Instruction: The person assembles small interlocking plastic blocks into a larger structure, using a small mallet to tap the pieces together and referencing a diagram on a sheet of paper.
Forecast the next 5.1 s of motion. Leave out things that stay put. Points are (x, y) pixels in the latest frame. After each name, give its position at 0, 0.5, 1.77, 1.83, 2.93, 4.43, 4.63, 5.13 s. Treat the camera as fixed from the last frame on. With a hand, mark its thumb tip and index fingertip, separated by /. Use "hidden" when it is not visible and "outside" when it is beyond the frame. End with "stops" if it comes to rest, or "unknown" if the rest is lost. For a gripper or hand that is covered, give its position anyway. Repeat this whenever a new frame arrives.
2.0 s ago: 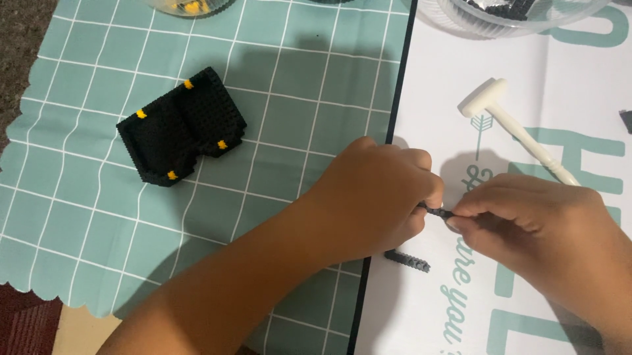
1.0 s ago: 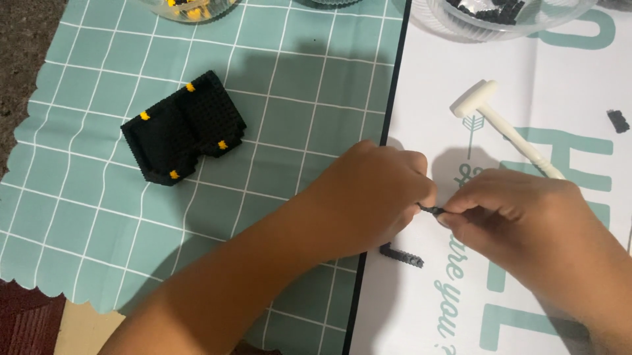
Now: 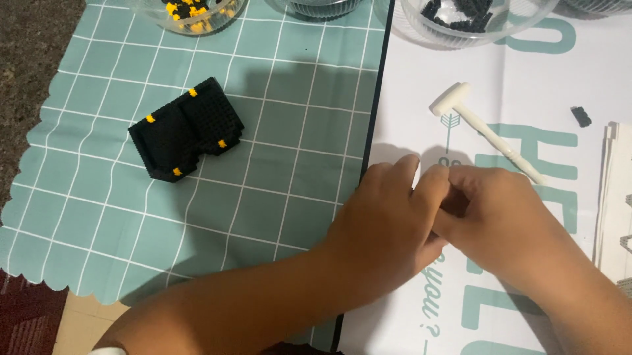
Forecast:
small white mallet: (484, 129) (484, 129) (506, 175) (482, 177) (482, 176) (489, 179) (507, 113) (491, 128)
left hand: (436, 239)/(437, 179) (426, 231)/(424, 197) (423, 216)/(433, 93) (423, 215)/(433, 94) (423, 210)/(437, 109) (424, 215)/(437, 117) (422, 216)/(437, 134) (393, 173)/(401, 173)
right hand: (439, 211)/(460, 229) (437, 207)/(436, 231) (535, 170)/(536, 155) (523, 173)/(527, 151) (555, 159)/(531, 165) (527, 156)/(543, 143) (532, 128)/(546, 126) (473, 212)/(483, 154)

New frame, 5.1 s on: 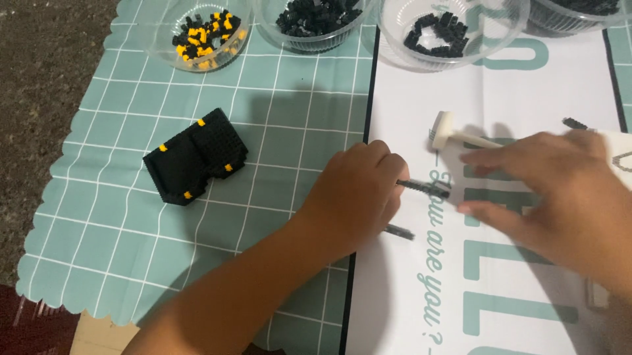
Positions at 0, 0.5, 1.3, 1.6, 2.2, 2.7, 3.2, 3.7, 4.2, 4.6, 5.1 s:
small white mallet: (471, 140) (466, 140) (466, 140) (466, 140) (466, 140) (466, 140) (466, 140) (478, 145) (485, 168) (472, 176) (463, 143)
U-shaped black block assembly: (407, 199) (415, 194) (417, 195) (417, 196) (410, 191) (431, 192) (434, 198) (406, 203) stops
left hand: (386, 186)/(394, 185) (415, 186)/(417, 181) (429, 191)/(434, 184) (428, 193)/(433, 183) (423, 187)/(430, 178) (439, 196)/(437, 184) (443, 211)/(439, 200) (406, 205)/(400, 180) (403, 196)/(401, 189) stops
right hand: (463, 218)/(468, 164) (482, 188)/(451, 171) (472, 181)/(456, 182) (467, 175)/(453, 191) (462, 173)/(448, 188) (472, 202)/(469, 184) (477, 210)/(474, 183) (519, 158)/(526, 158) (511, 154)/(518, 144) (499, 165)/(504, 152) (493, 159)/(504, 149)

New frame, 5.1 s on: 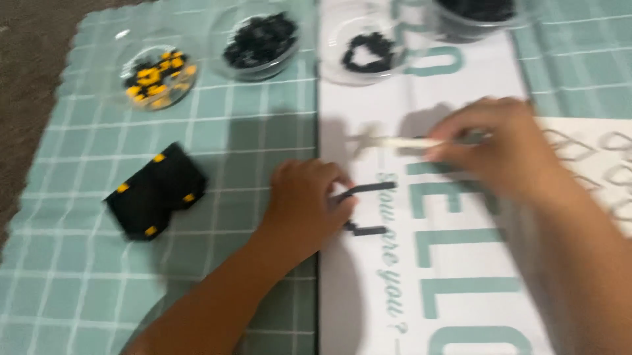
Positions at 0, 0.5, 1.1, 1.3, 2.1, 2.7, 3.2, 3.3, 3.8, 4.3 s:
small white mallet: (400, 143) (390, 158) stops
U-shaped black block assembly: (357, 204) (369, 202) (373, 203) (373, 204) (366, 201) (365, 202) (341, 212) stops
small black block piece: (493, 115) (493, 115) (493, 115) (496, 115) (438, 141) (437, 142) (409, 181) (402, 187) (386, 201) (379, 192)
left hand: (353, 201)/(349, 193) (376, 217)/(370, 198) (384, 235)/(385, 230) (382, 235)/(385, 229) (369, 233)/(368, 226) (370, 234)/(368, 227) (377, 206)/(381, 190) (377, 207)/(378, 180) (375, 201)/(375, 192) (374, 195)/(368, 184)
right hand: (426, 154)/(433, 145) (409, 158)/(433, 168) (517, 113)/(502, 102) (522, 118)/(507, 104) (432, 158)/(437, 138) (436, 156)/(443, 129) (413, 198)/(418, 171) (408, 207)/(409, 177) (410, 232)/(399, 189) (419, 215)/(411, 157)

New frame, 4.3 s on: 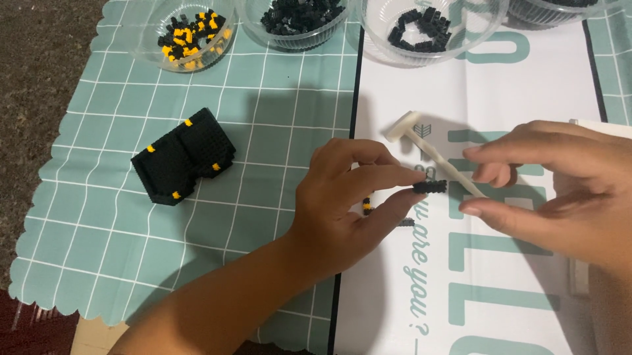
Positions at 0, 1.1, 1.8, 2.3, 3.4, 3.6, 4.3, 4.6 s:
small black block piece: (430, 186) (438, 201) (445, 201) (421, 220) (411, 217) stops
left hand: (419, 189)/(417, 176) (422, 204)/(430, 190) (397, 236)/(397, 223) (393, 229)/(390, 230) stops
right hand: (464, 216)/(468, 151) (448, 208)/(436, 193) (446, 218)/(446, 196) (431, 232)/(428, 232) (427, 227)/(424, 231) (428, 228)/(424, 232) (430, 234)/(431, 239) (430, 228)/(436, 237)

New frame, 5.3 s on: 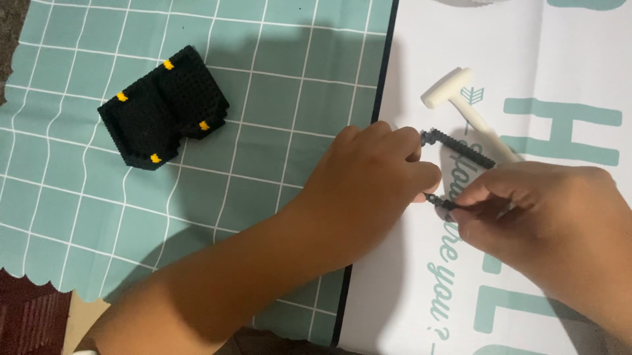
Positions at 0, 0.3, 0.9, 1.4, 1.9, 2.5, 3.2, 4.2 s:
small black block piece: (448, 205) (446, 204) (443, 205) (443, 204) (449, 193) (451, 193) (449, 194) (460, 193)
left hand: (400, 183)/(406, 197) (406, 180)/(403, 195) (414, 188)/(420, 194) (413, 185)/(418, 193) (421, 182)/(420, 188) (425, 188)/(428, 187) (424, 190)/(428, 189) (422, 192)/(417, 195)
right hand: (462, 218)/(460, 211) (460, 220)/(458, 213) (460, 218)/(459, 224) (463, 218)/(458, 223) (465, 201)/(464, 203) (467, 202)/(462, 200) (467, 203)/(460, 199) (518, 182)/(539, 151)

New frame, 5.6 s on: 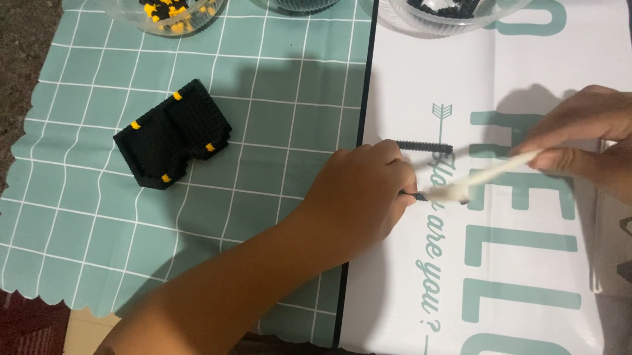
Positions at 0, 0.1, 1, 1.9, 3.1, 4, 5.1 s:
small white mallet: (484, 176) (499, 185) (533, 103) stops
U-shaped black block assembly: (407, 169) (407, 170) (406, 164) (411, 166) (419, 165) stops
small black block piece: (458, 199) (456, 193) (444, 195) stops
left hand: (408, 201)/(405, 199) (407, 202)/(400, 200) (410, 198)/(407, 193) (415, 199)/(413, 194) (424, 197)/(420, 192) stops
right hand: (527, 161)/(510, 153) (540, 154)/(531, 147) (457, 205)/(454, 197) (452, 204)/(461, 209) stops

